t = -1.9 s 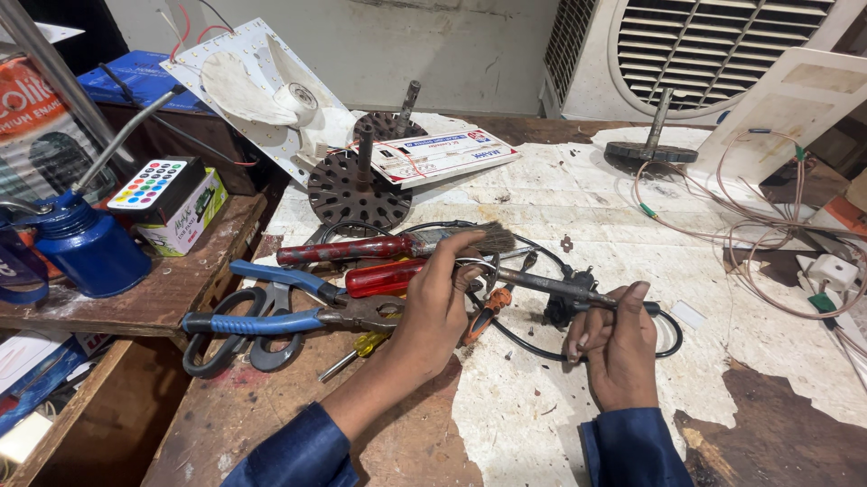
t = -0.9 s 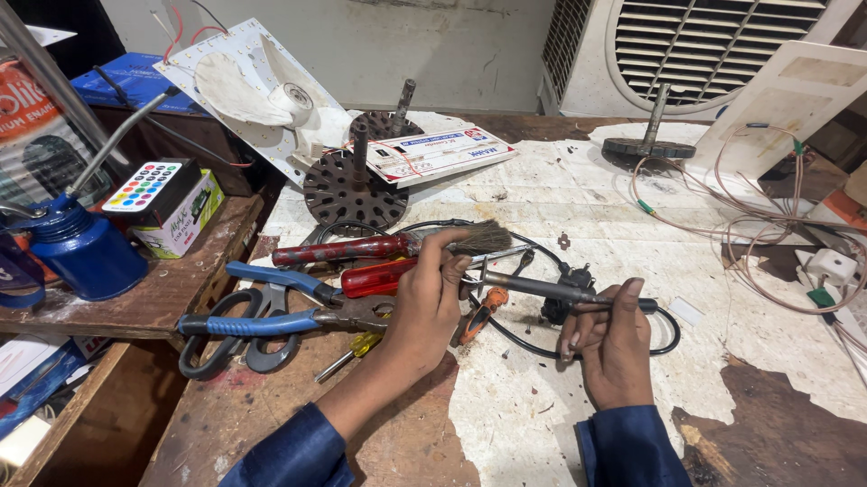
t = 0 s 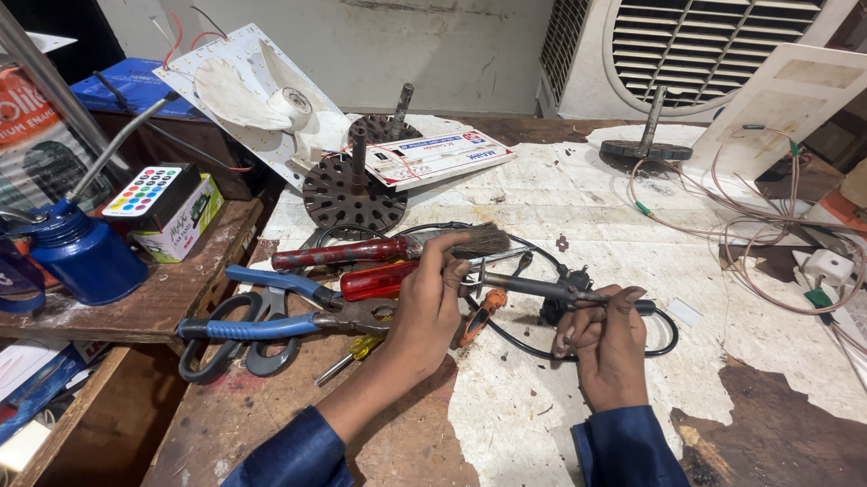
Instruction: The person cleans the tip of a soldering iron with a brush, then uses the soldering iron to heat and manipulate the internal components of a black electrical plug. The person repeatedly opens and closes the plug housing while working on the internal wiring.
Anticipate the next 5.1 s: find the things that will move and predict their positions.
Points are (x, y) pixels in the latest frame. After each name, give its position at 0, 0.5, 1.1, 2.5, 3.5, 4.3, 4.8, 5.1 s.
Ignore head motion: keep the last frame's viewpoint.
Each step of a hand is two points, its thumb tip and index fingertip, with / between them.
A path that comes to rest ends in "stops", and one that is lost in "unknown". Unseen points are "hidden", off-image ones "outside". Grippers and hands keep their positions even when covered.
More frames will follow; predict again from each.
metal soldering iron barrel with heating element: (536, 288) (538, 288) (557, 293) (572, 304) (611, 298) (597, 307) (583, 323) (582, 327)
left hand: (460, 266)/(463, 244) (463, 259)/(472, 245) (520, 315)/(501, 253) (528, 338)/(524, 291) (507, 301)/(509, 265) (476, 311)/(524, 274) (499, 315)/(536, 275) (508, 338)/(552, 293)
right hand: (640, 288)/(585, 306) (597, 288)/(586, 302) (624, 286)/(605, 289) (617, 301)/(621, 293) (674, 300)/(649, 303) (641, 308)/(644, 303) (621, 308)/(623, 299) (615, 310)/(619, 298)

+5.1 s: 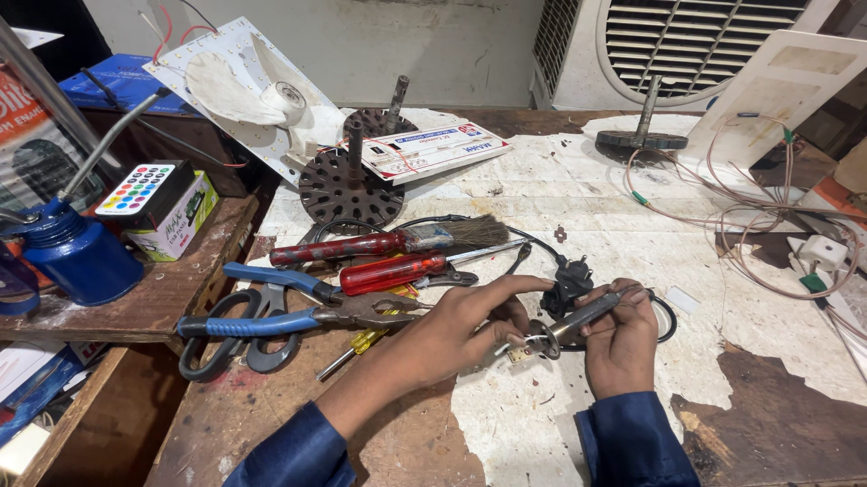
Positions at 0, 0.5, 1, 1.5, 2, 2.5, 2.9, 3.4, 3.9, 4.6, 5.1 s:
metal soldering iron barrel with heating element: (580, 318) (577, 320) (580, 317) (569, 301) (565, 297) (573, 296) (567, 303) (570, 305) (574, 306) (574, 306) (566, 304)
left hand: (507, 330)/(550, 285) (506, 355)/(548, 292) (514, 355)/(538, 296) (480, 307)/(498, 290) (465, 306)/(490, 291) (490, 302)/(506, 292) (507, 301)/(515, 287) (511, 309)/(517, 278) (516, 313)/(515, 307) (511, 319)/(513, 309) (507, 320)/(506, 313)
right hand: (612, 300)/(616, 288) (611, 298)/(612, 288) (614, 293)/(618, 289) (624, 283)/(610, 285) (624, 279)/(607, 282) (616, 290)/(619, 284) (611, 287)/(614, 284) (609, 294)/(614, 285) (615, 293)/(619, 286) (617, 290)/(619, 285) (606, 292)/(613, 286)

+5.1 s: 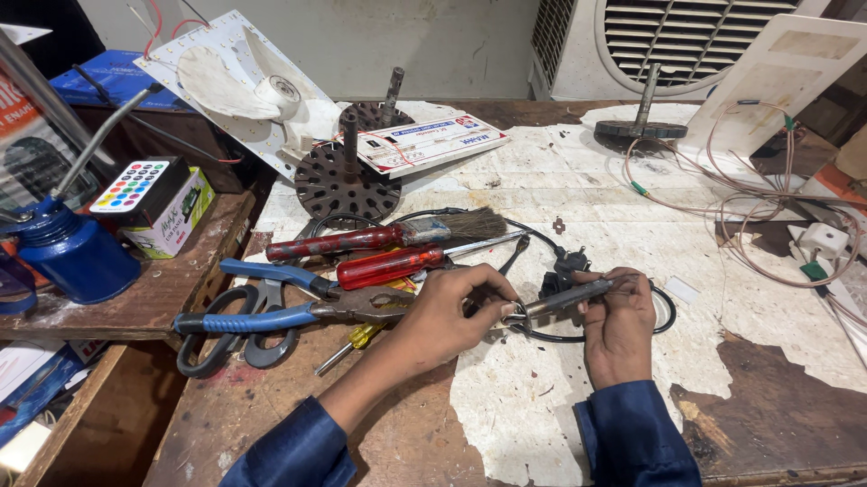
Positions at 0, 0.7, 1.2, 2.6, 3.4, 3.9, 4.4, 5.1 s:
metal soldering iron barrel with heating element: (566, 296) (564, 295) (562, 295) (570, 297) (573, 290) (582, 284) (574, 279) (570, 277)
left hand: (507, 313)/(506, 306) (501, 304)/(509, 280) (504, 307)/(514, 283) (510, 341)/(518, 305) (486, 313)/(518, 293) (497, 301)/(528, 273) (472, 291)/(504, 265) (482, 286)/(492, 264)
right hand: (606, 283)/(613, 277) (607, 282)/(611, 276) (606, 285)/(611, 275) (628, 278)/(614, 281) (633, 276)/(618, 279) (643, 273)/(622, 280) (635, 265)/(625, 283) (631, 264)/(625, 282)

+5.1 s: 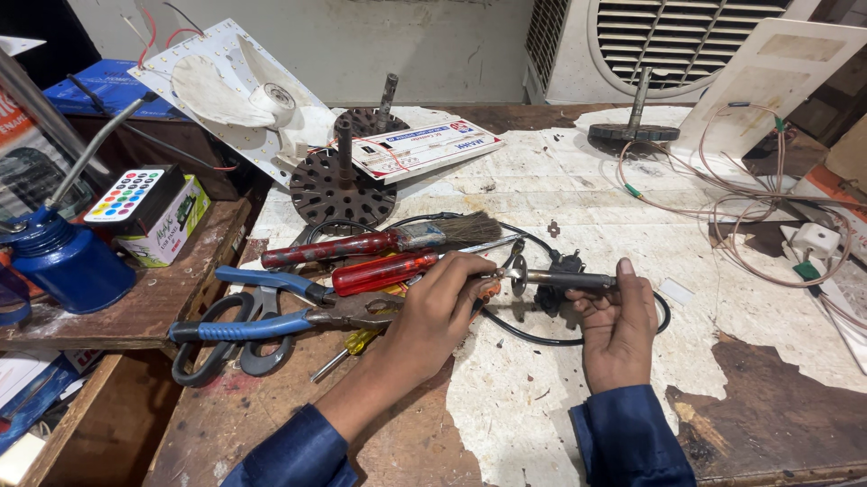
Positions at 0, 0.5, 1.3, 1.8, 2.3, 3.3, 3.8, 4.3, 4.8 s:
metal soldering iron barrel with heating element: (566, 280) (548, 266) (485, 260) (488, 271) (497, 274) (451, 276) stops
black plastic soldering iron handle with cord: (559, 296) (559, 296) (559, 296) (580, 292) (573, 297) (583, 269) (591, 279) (577, 262) (582, 264)
left hand: (479, 290)/(489, 268) (474, 271)/(479, 252) (426, 256)/(425, 240) (420, 286)/(414, 231) (496, 300)/(483, 247) (550, 286)/(539, 235) (576, 323)/(557, 255) (561, 295)/(536, 237) (559, 297)/(537, 235)
right hand: (628, 266)/(622, 284) (605, 262)/(592, 273) (614, 276)/(629, 265) (601, 302)/(634, 275) (620, 305)/(635, 290) (632, 284)/(644, 275) (628, 276)/(627, 267) (620, 286)/(634, 265) (618, 291)/(635, 269)

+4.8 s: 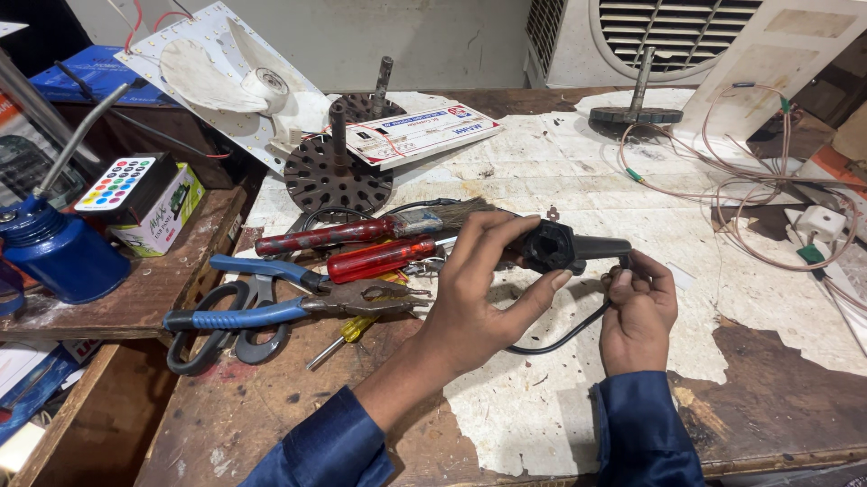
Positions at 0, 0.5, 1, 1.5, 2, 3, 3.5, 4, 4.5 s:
black plastic soldering iron handle with cord: (580, 248) (580, 254) (563, 234) (555, 237) (553, 243) (562, 247) (558, 247) (566, 261) (563, 253)
left hand: (559, 283)/(536, 221) (568, 292)/(541, 228) (540, 252)/(521, 199) (522, 242)/(513, 205) (525, 254)/(516, 216) (532, 266)/(521, 216) (531, 266)/(516, 221) (545, 285)/(528, 235) (535, 271)/(517, 225)
right hand: (620, 278)/(636, 256) (613, 288)/(626, 269) (605, 283)/(627, 285) (606, 289)/(627, 289) (605, 289)/(626, 290) (617, 267)/(621, 265) (621, 266)/(616, 262) (620, 271)/(618, 271) (622, 260)/(610, 264)

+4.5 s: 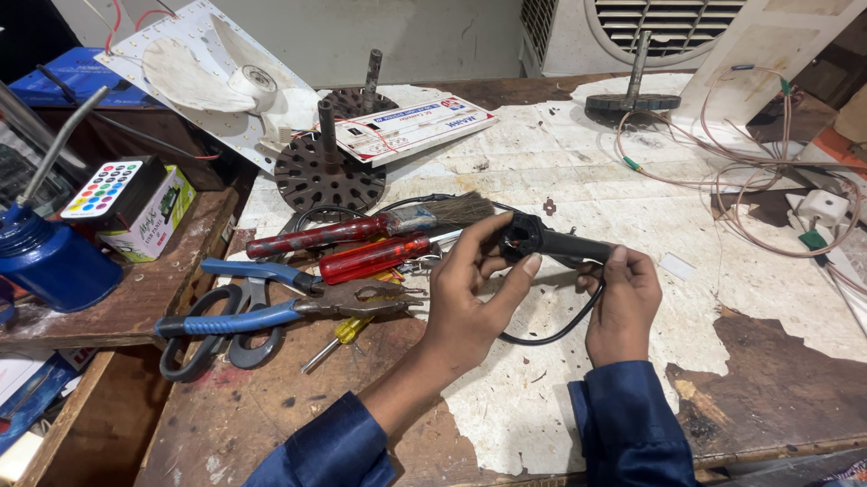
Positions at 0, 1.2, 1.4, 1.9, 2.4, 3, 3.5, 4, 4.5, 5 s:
left hand: (533, 264)/(514, 218) (528, 253)/(526, 226) (510, 237)/(517, 228) (502, 233)/(499, 234) (488, 228)/(482, 236) (486, 225)/(486, 246) (484, 223)/(490, 219) (475, 246)/(496, 216) (478, 235)/(486, 207) (481, 233)/(480, 213)

